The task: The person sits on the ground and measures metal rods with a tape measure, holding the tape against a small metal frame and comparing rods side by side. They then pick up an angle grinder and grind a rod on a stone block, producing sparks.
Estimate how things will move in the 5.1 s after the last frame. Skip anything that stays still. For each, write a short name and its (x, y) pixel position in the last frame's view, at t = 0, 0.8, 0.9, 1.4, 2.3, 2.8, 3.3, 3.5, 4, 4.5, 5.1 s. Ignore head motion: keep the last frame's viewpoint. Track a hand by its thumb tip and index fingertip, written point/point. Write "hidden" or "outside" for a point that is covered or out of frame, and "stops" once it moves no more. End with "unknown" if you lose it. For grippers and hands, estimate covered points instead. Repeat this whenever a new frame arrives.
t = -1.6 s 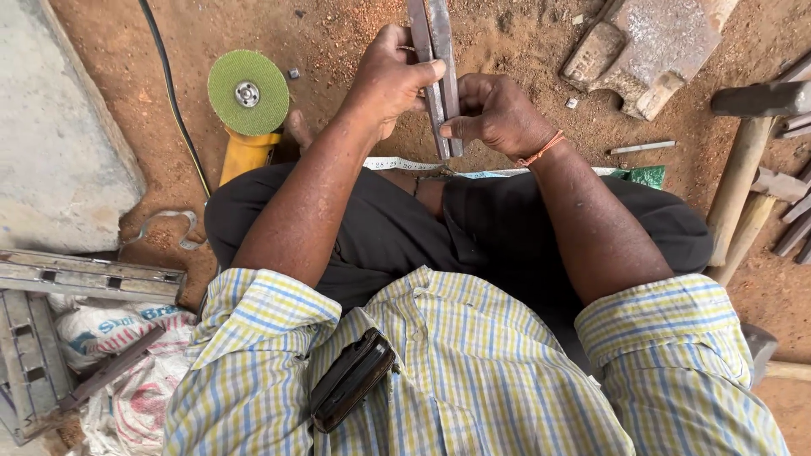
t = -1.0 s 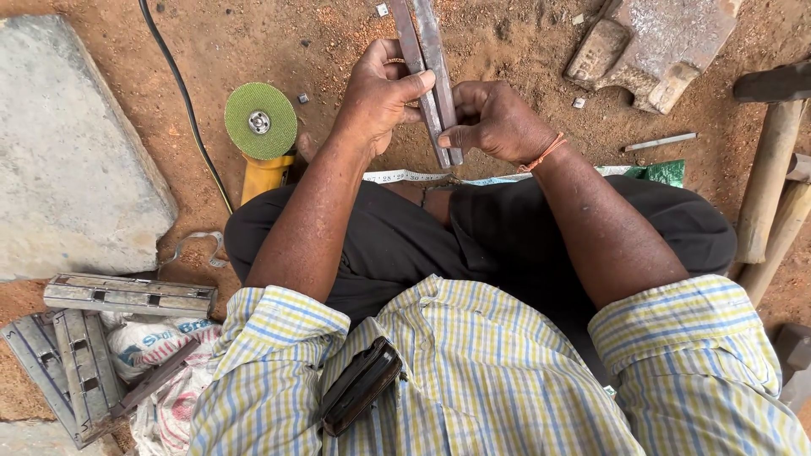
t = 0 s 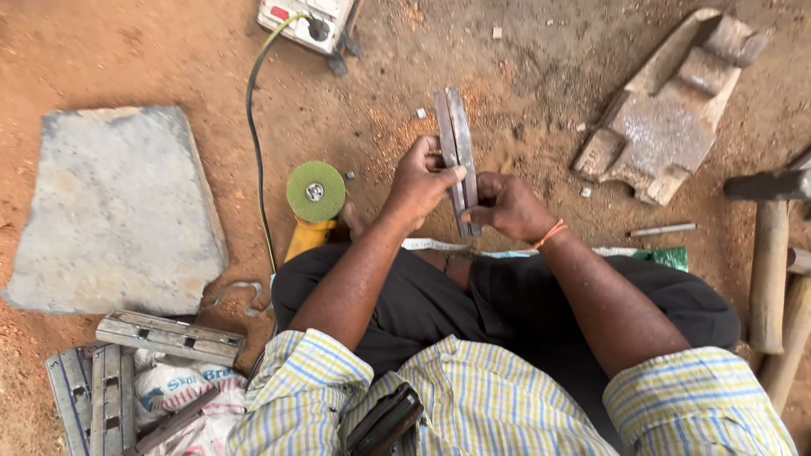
steel chisel rod: (466, 161) (469, 159) (469, 158) (464, 159) (452, 153) (421, 162) (441, 180) (451, 194) (449, 183) (451, 180) (405, 217)
steel chisel rod: (450, 161) (454, 160) (454, 160) (449, 161) (450, 140) (423, 151) (446, 168) (455, 185) (452, 174) (455, 170) (402, 212)
yellow angle grinder with green disc: (310, 233) (310, 233) (310, 233) (310, 233) (310, 233) (310, 233) (310, 233) (310, 233) (310, 233) (310, 233) (288, 194)
wooden-handled hammer with dark head: (770, 247) (770, 247) (770, 247) (770, 247) (770, 247) (770, 247) (770, 247) (770, 247) (770, 247) (764, 229) (742, 280)
left hand: (462, 172)/(450, 150) (478, 172)/(456, 152) (480, 173)/(457, 153) (483, 172)/(453, 155) (441, 163)/(435, 130) (382, 152)/(402, 130) (408, 184)/(414, 158) (413, 183)/(431, 166) (427, 184)/(434, 161) (426, 179)/(431, 161) (333, 216)/(327, 202)
right hand: (465, 221)/(465, 202) (464, 211)/(465, 192) (464, 211)/(466, 194) (467, 210)/(470, 201) (466, 224)/(463, 197) (462, 221)/(460, 192) (485, 177)/(486, 153) (553, 161)/(560, 132) (720, 250)/(771, 239) (742, 248)/(763, 245) (749, 281)/(775, 270)

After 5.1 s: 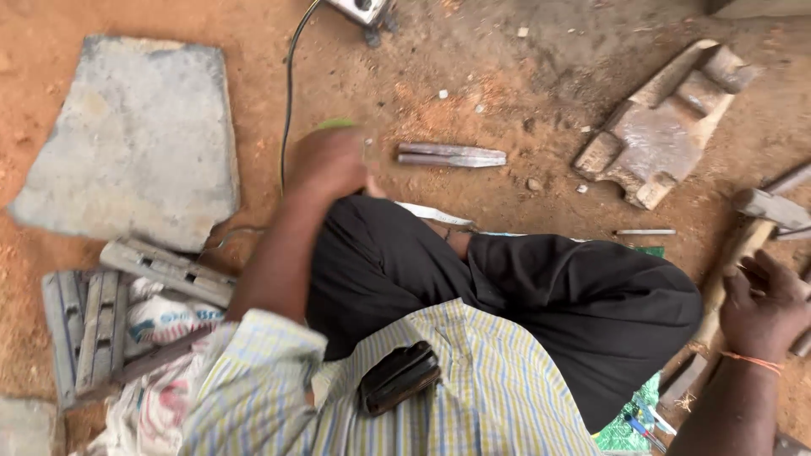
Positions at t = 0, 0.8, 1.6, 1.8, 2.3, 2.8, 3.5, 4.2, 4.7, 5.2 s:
steel chisel rod: (451, 161) (451, 161) (451, 161) (451, 161) (451, 161) (451, 161) (451, 161) (451, 161) (472, 147) (453, 154)
yellow angle grinder with green disc: (336, 125) (226, 161) (201, 203) (48, 194) (73, 144) (572, 163) (711, 221) (807, 292) (721, 263) (697, 264)
white and blue tape measure: (431, 213) (431, 213) (370, 209) (389, 285) (421, 240) stops
left hand: (359, 172)/(354, 160) (253, 172)/(231, 157) (330, 161)/(282, 75) (201, 131)/(108, 29) (114, 76)/(168, 24) (591, 177)/(590, 150) (669, 285)/(676, 205) (426, 148)/(423, 138) (438, 168)/(441, 145) (432, 173)/(424, 156)
right hand: (726, 272)/(748, 263) (523, 250)/(542, 220) (348, 265)/(359, 208) (299, 348)/(291, 340) (409, 263)/(424, 192) (546, 273)/(571, 235) (694, 237)/(675, 204) (762, 301)/(778, 283) (675, 278)/(717, 263) (664, 281)/(691, 265)

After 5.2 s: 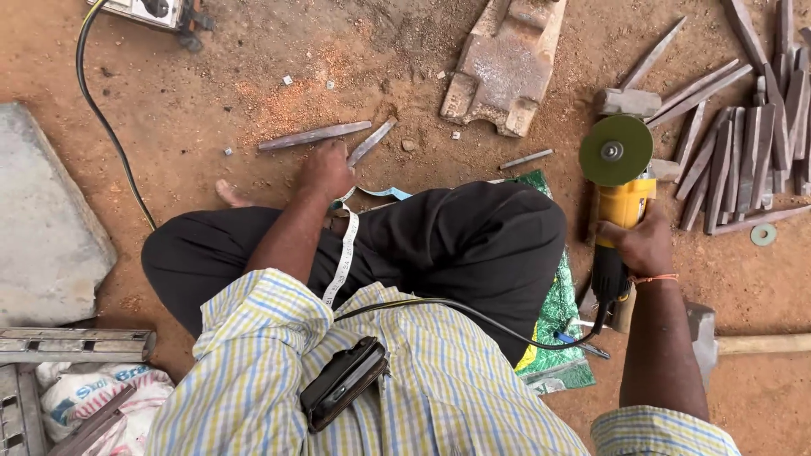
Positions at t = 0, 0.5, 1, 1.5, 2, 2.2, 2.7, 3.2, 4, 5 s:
steel chisel rod: (357, 155) (433, 119) (500, 93) (503, 92) (503, 90) (504, 91) (501, 91) (495, 93) (499, 90) (493, 93)
yellow angle grinder with green disc: (623, 206) (633, 196) (606, 156) (588, 152) stops
left hand: (354, 172)/(341, 155) (421, 139)/(416, 129) (459, 113)/(474, 102) (458, 111)/(481, 101) (459, 111)/(481, 100) (459, 113)/(482, 102) (455, 111)/(484, 101) (456, 115)/(483, 102) (470, 118)/(486, 98) (458, 115)/(486, 100)
right hand: (601, 225)/(623, 202) (609, 220)/(641, 193) (587, 189)/(623, 160) (571, 185)/(607, 159) (566, 185)/(605, 156) (565, 186)/(606, 157) (567, 185)/(605, 158) stops

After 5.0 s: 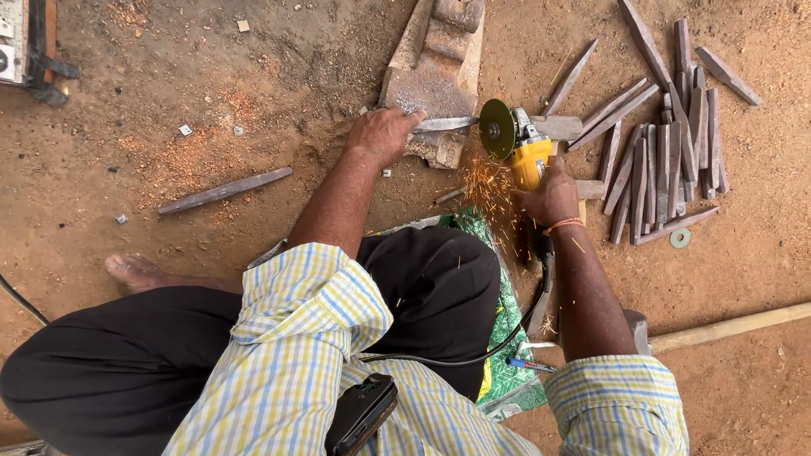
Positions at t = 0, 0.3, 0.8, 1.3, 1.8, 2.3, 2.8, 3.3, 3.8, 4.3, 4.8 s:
left hand: (393, 134)/(423, 116) (392, 134)/(421, 117) (396, 134)/(422, 116) (409, 137)/(419, 114) (408, 136)/(423, 113) (409, 137)/(424, 114) (411, 139)/(425, 115) (409, 137)/(424, 111) (406, 136)/(425, 113) (410, 136)/(425, 113) (412, 135)/(426, 112)

